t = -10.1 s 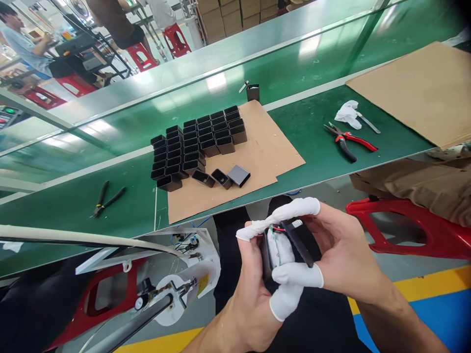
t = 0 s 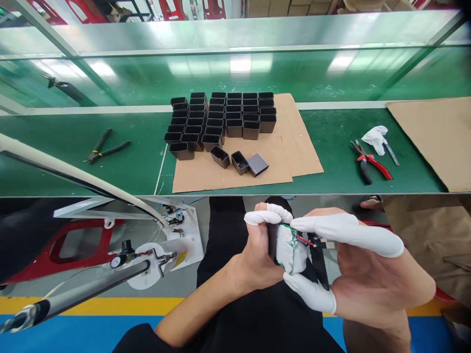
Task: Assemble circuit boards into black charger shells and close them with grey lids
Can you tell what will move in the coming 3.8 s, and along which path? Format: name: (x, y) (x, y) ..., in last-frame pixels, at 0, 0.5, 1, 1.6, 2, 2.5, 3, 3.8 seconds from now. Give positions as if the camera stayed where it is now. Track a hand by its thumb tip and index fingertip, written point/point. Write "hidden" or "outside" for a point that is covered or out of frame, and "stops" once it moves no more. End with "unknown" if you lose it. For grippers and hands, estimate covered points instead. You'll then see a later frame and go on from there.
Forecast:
black charger shell: (274, 245) (276, 244) (277, 244) (260, 199) (244, 176) (245, 179) (252, 179) (266, 219)
white-coated circuit board with wired plug lid: (291, 250) (288, 246) (285, 244) (265, 198) (247, 175) (248, 179) (254, 177) (276, 208)
left hand: (321, 282)/(281, 227) (315, 274)/(279, 224) (319, 285)/(272, 223) (294, 209)/(258, 182) (279, 168)/(241, 156) (283, 171)/(242, 159) (275, 177)/(247, 165) (274, 218)/(269, 200)
right hand: (296, 266)/(316, 225) (285, 257)/(298, 220) (282, 261)/(299, 212) (266, 224)/(292, 183) (262, 220)/(280, 189) (262, 219)/(277, 192) (268, 217)/(283, 197) (292, 220)/(295, 225)

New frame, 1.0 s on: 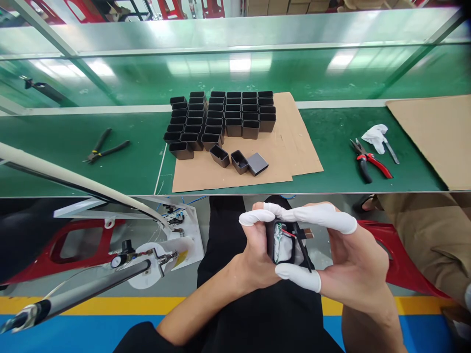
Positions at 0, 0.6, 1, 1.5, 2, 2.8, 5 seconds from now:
black charger shell: (277, 243) (259, 198) (243, 175) (244, 178) (251, 178) (265, 219) (262, 234)
white-coated circuit board with wired plug lid: (284, 243) (264, 198) (246, 175) (247, 178) (253, 176) (275, 207) (321, 249)
left hand: (318, 284)/(272, 223) (294, 208)/(257, 181) (278, 167)/(240, 156) (282, 170)/(240, 159) (274, 176)/(246, 165) (274, 218)/(269, 199) (280, 232)/(262, 201)
right hand: (281, 261)/(298, 211) (265, 224)/(291, 182) (261, 220)/(280, 189) (262, 218)/(277, 191) (268, 216)/(282, 196) (292, 219)/(294, 224) (304, 301)/(323, 213)

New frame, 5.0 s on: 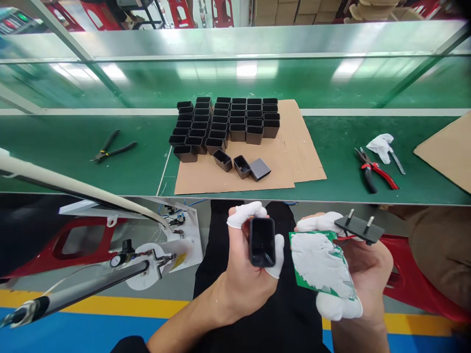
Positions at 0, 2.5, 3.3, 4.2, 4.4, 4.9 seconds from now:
black charger shell: (262, 242) (275, 248) (274, 254) (276, 244) (272, 241) (287, 226)
white-coated circuit board with wired plug lid: (321, 263) (322, 264) (300, 259) (277, 243) (272, 230) (273, 199)
left hand: (280, 241)/(262, 209) (297, 256)/(288, 232) (295, 255)/(292, 235) (319, 274)/(293, 236) (304, 255)/(288, 231) (279, 241)/(278, 213)
right hand: (302, 317)/(325, 225) (321, 317)/(329, 239) (295, 288)/(319, 237) (287, 296)/(305, 232) (283, 282)/(297, 229) (287, 248)/(299, 209)

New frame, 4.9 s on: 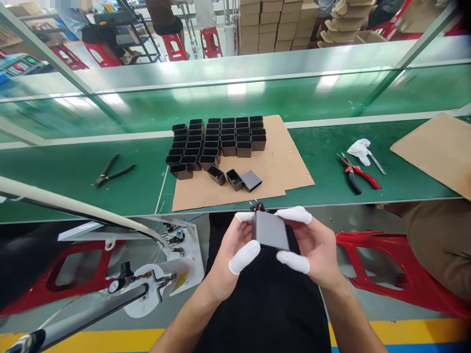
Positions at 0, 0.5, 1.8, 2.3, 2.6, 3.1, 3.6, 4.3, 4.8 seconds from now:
black charger shell: (271, 231) (272, 230) (270, 239) (268, 235) (266, 234) (266, 243) (264, 250) (245, 234) (237, 235)
white-coated circuit board with wired plug lid: (258, 208) hidden hidden hidden hidden hidden hidden (261, 226) (253, 229)
left hand: (261, 245)/(263, 221) (261, 230)/(253, 228) (262, 241)/(247, 228) (261, 232)/(247, 221) (261, 233)/(232, 233) (264, 224)/(245, 231) (262, 219)/(257, 240) (258, 237)/(254, 224) unknown
right hand: (274, 252)/(281, 215) (280, 222)/(274, 216) (280, 233)/(279, 224) (278, 231)/(279, 219) (273, 230)/(278, 221) (278, 252)/(275, 236) (276, 256)/(275, 247) (258, 246)/(263, 238) (349, 170)/(357, 175)

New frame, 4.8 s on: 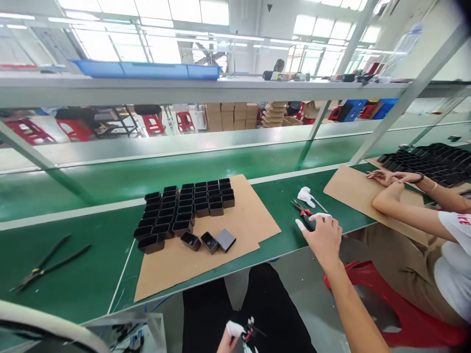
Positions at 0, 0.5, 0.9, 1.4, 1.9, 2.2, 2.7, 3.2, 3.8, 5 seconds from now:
black charger shell: (221, 315) (215, 317) (209, 318) (207, 335) (221, 327) (221, 323) (225, 323) (182, 271) (179, 265) (179, 265)
white-coated circuit board with wired plug lid: (231, 304) (223, 311) (215, 317) (216, 333) (232, 318) (233, 314) (236, 308) (250, 234) (241, 228) (208, 247)
red-handled pliers: (305, 214) (301, 219) (291, 290) (262, 321) (268, 316) (265, 309) (267, 305) (277, 252) (250, 264) (274, 267)
right hand: (301, 221)/(308, 223) (297, 221)/(304, 223) (292, 293)/(298, 301) (273, 335)/(279, 343) (273, 330)/(276, 309) (263, 323)/(272, 320) (267, 317)/(273, 312) (276, 251)/(280, 265) (247, 267)/(244, 275) (275, 274)/(274, 270)

